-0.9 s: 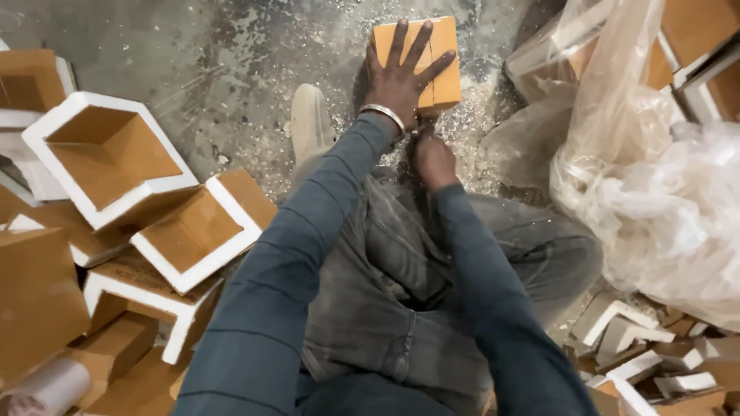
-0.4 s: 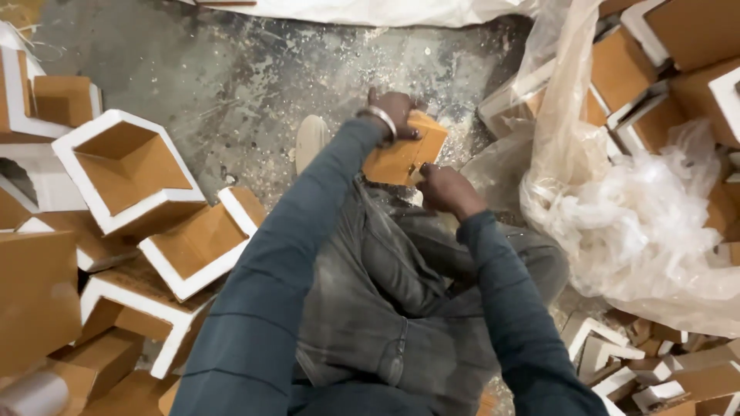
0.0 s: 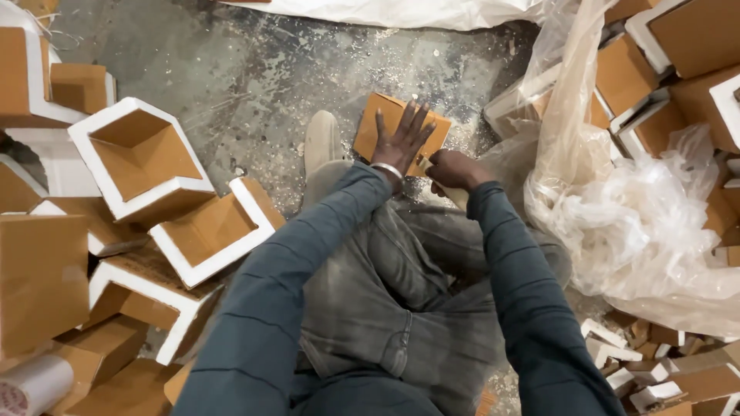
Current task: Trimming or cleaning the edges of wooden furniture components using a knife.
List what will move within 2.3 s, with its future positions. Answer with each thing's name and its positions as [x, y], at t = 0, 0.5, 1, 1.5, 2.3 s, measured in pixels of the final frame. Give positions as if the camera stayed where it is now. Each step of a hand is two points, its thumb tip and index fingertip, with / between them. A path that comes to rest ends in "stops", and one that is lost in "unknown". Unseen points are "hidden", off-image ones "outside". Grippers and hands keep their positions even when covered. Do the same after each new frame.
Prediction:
brown cardboard and foam corner piece: [401, 135] [403, 132] [401, 128] [404, 126] [410, 115]
knife with pale handle: [425, 165] [423, 166] [421, 170] [420, 171] [428, 200]
left hand: [394, 146]/[433, 121] [398, 138]/[438, 118] [394, 138]/[440, 122] [392, 133]/[441, 116] [398, 140]/[444, 109]
right hand: [427, 171]/[430, 174] [421, 176]/[429, 185] [419, 181]/[426, 177] [417, 186]/[425, 180] [421, 218]/[435, 203]

